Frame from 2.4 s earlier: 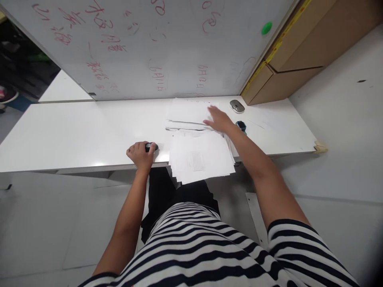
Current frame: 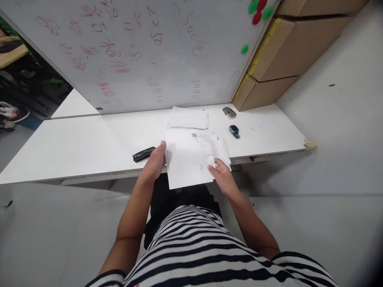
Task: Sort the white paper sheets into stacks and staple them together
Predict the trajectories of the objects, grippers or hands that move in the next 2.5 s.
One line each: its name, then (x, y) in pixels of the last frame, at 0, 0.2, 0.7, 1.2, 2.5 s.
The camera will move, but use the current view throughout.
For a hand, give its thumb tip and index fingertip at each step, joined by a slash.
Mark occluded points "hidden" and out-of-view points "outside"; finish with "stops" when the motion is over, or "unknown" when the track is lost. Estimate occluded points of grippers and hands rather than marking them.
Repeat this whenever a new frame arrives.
white paper sheets with QR code: (189, 159) (187, 144) (193, 148) (192, 149) (181, 156)
left hand: (165, 142)/(177, 145) (173, 144)/(174, 139) (182, 146)/(178, 139) (183, 150)/(177, 140) (148, 158)/(145, 154)
right hand: (208, 166)/(206, 162) (207, 159)/(205, 156) (205, 150)/(205, 148) (202, 152)/(200, 147) (191, 159)/(192, 157)

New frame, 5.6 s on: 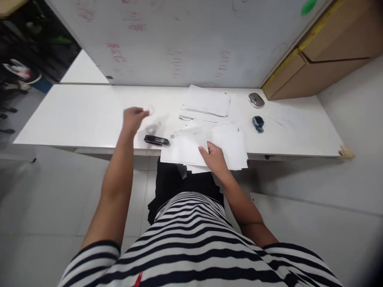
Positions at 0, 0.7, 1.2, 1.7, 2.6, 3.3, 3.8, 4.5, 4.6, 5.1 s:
white paper sheets with QR code: (187, 146) (188, 150) (185, 150) (212, 144) (209, 152) stops
paper sheets with bordered certificate print: (207, 101) (207, 101) (207, 101) (207, 101) (202, 102) (202, 103) (199, 97) (193, 104) (187, 116) (209, 129)
right hand: (202, 148)/(199, 150) (201, 149)/(200, 144) (198, 149)/(196, 147) (232, 143)/(231, 143) (198, 112)/(200, 111) (203, 109)/(202, 106) (206, 100)/(206, 99) (218, 108)/(216, 107) (217, 115)/(214, 111) (218, 136)/(225, 129)

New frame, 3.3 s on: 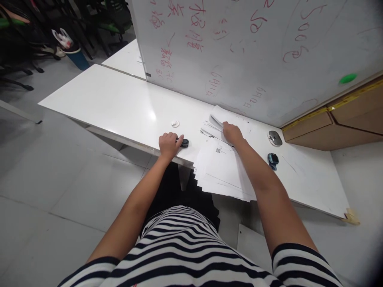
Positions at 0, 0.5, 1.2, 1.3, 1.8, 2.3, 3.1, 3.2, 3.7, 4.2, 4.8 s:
paper sheets with bordered certificate print: (227, 124) (228, 117) (239, 129) (229, 137) (246, 156) (247, 160) (234, 151) (241, 156) (235, 159) (213, 157) (206, 160)
left hand: (181, 136)/(177, 141) (181, 136)/(176, 141) (192, 141)/(190, 129) (203, 142)/(201, 129) (230, 158)/(224, 140) (224, 154)/(220, 152) (224, 153)/(222, 149) (214, 149)/(211, 143) (213, 157)/(212, 155) (184, 141)/(179, 141) (183, 137)/(178, 141)
right hand: (227, 128)/(225, 125) (233, 122)/(232, 121) (260, 140)/(255, 137) (257, 146)/(252, 140) (245, 163)/(253, 158) (242, 167)/(250, 164) (244, 171)/(239, 174) (248, 171)/(245, 180) (241, 173)/(239, 173) (226, 164)/(225, 159) (220, 167)/(219, 164)

